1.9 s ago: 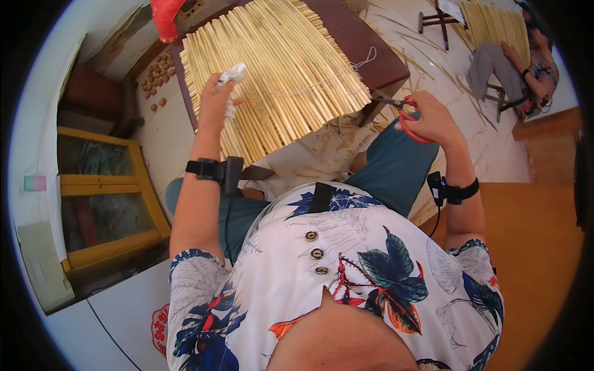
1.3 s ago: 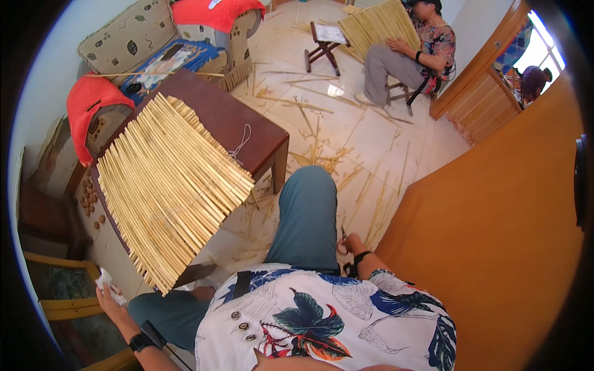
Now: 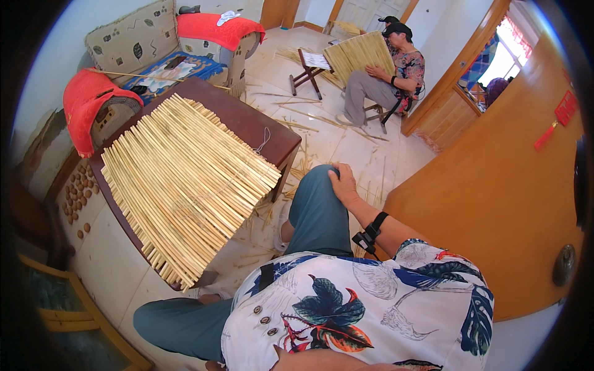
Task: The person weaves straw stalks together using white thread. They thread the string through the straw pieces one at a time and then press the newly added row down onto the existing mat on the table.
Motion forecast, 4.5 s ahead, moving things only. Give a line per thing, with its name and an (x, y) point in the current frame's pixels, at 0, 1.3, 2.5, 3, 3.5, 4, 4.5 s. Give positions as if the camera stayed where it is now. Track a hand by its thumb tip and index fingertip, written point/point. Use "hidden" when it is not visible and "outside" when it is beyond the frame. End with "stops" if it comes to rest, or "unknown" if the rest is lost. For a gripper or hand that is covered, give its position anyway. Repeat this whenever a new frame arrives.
white thread: (223, 195) (223, 195) (223, 195) (223, 195) (223, 195) (200, 200) (184, 203)
left hand: (197, 348)/(207, 348) (109, 302)/(158, 105) (288, 314)/(304, 240) (315, 339)/(334, 284) (187, 225)/(180, 216) (203, 224)/(195, 220) (183, 220)/(182, 222)
right hand: (332, 172)/(334, 166) (324, 177)/(329, 167) (323, 175)/(327, 166) (329, 176)/(333, 166) (300, 165)/(301, 151) (208, 195)/(202, 186) (187, 195)/(188, 193)

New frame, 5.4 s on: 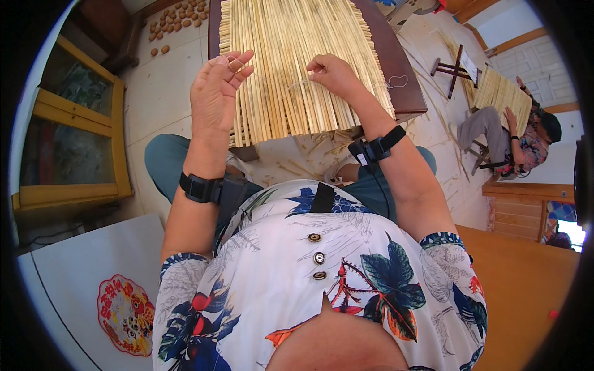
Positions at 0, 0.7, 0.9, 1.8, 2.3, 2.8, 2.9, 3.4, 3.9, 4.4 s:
white thread: (295, 84) (273, 78) (274, 77) (333, 77) (334, 82) (338, 86) (338, 86) (340, 88) (335, 87) (326, 88)
left hand: (223, 58)/(231, 55) (222, 59)/(233, 57) (224, 57)/(235, 55) (328, 77)/(326, 74) (324, 80)/(320, 83) (325, 83)/(322, 86) (326, 85)/(323, 88) (331, 88)/(327, 89) (326, 82)/(323, 86) (312, 80)/(312, 86)
right hand: (311, 76)/(311, 71) (279, 93)/(283, 92) (279, 90)/(283, 90) (327, 71)/(332, 67) (331, 77)/(337, 72) (336, 81)/(340, 75) (336, 81)/(339, 76) (338, 83)/(341, 76) (333, 89)/(332, 83) (338, 85)/(334, 83)

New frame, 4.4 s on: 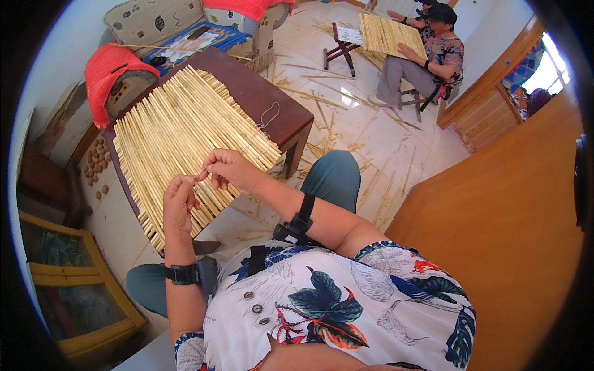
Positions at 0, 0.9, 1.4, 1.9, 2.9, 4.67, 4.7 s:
white thread: (198, 180) (203, 181) (199, 179) (227, 155) (234, 143) (225, 181) (226, 177)
left hand: (190, 178)/(194, 182) (180, 175)/(185, 180) (183, 174)/(190, 180) (166, 181)/(173, 185) (155, 182)/(161, 186) (134, 261)/(137, 261) (135, 261)/(135, 260)
right hand: (210, 167)/(207, 168) (213, 165)/(212, 167) (217, 153)/(215, 158) (281, 96)/(280, 92) (301, 99)/(304, 99) (320, 69)/(321, 67) (317, 68)/(317, 67)

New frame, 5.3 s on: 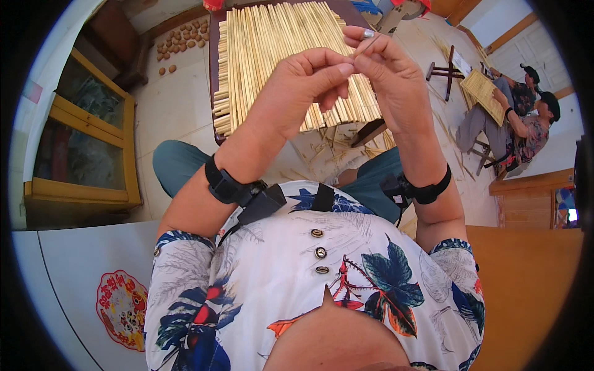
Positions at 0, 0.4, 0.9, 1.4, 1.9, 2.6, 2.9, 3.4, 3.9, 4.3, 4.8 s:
white thread: (351, 67) (308, 74) (276, 96) (272, 98) (282, 105) (316, 157) (321, 171) (319, 168) (320, 168) (318, 168) (315, 171)
metal needle: (366, 46) (447, 54) hidden hidden hidden hidden hidden (302, 128) (315, 134) (310, 135) (309, 135)
left hand: (344, 71)/(355, 69) (230, 99)/(232, 108) (163, 136)/(170, 141) (146, 141)/(154, 143) (148, 133)/(152, 130) (211, 130)/(204, 100) (224, 132)/(217, 99) (293, 133)/(298, 93) (303, 141)/(312, 102) (300, 143)/(310, 104) (297, 141)/(304, 104)
right hand: (361, 59)/(360, 53) (466, 48)/(461, 48) (430, 67)/(428, 67) (415, 71)/(413, 73) (415, 82)/(414, 82) (445, 150)/(443, 150) (436, 167)/(436, 166) (318, 139)/(314, 131) (314, 139)/(311, 136) (318, 137)/(316, 137) (322, 135)/(316, 116)

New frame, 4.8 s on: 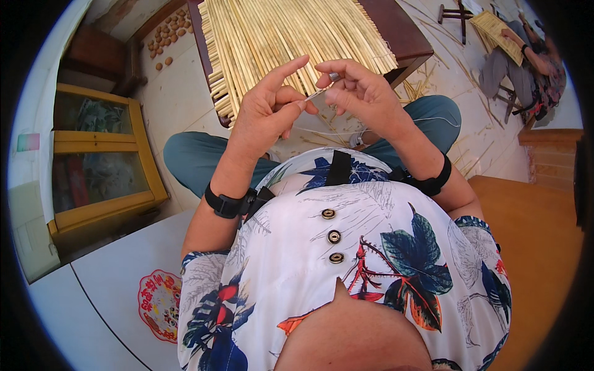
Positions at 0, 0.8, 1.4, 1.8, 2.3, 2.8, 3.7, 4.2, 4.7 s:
white thread: (329, 133) (322, 132) (336, 114) (331, 128) (326, 133) (330, 134) (321, 123) (309, 105) (302, 86)
metal needle: (316, 94) (309, 104) (334, 97) (333, 111) (332, 128) (334, 125) hidden hidden hidden
left hand: (303, 103)/(302, 62) (299, 108)/(302, 64) (323, 109)/(326, 105) (323, 116)/(322, 116) (316, 128)/(315, 127) (318, 131)/(320, 132) (301, 98)/(307, 100) (132, 75)/(137, 71) (124, 86)/(128, 81)
right hand: (330, 92)/(319, 73) (321, 102)/(327, 100) (336, 84)/(333, 88) (341, 140)/(340, 137) (340, 139)/(350, 135) (347, 128)/(353, 126) (352, 146)/(349, 144) (436, 148)/(430, 151) (442, 119)/(439, 129)

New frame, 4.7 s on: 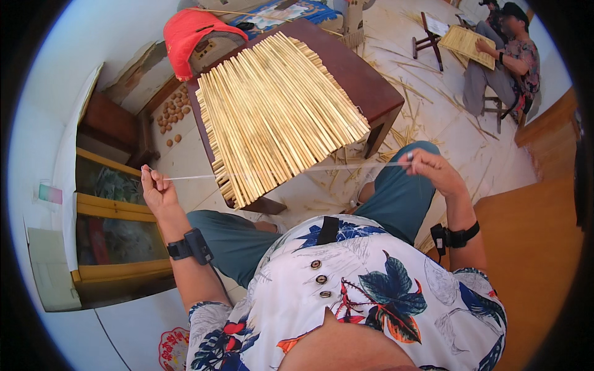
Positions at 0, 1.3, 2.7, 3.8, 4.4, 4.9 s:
white thread: (283, 171) (395, 153) (362, 112) stops
left hand: (141, 170)/(145, 167) (236, 151)/(226, 127) (311, 117)/(306, 97) (309, 116)/(310, 99) unknown
right hand: (415, 166)/(416, 176) (448, 96)/(441, 97) (350, 135)/(350, 136) (334, 157)/(338, 149) (329, 164)/(332, 153) (344, 151)/(348, 149)

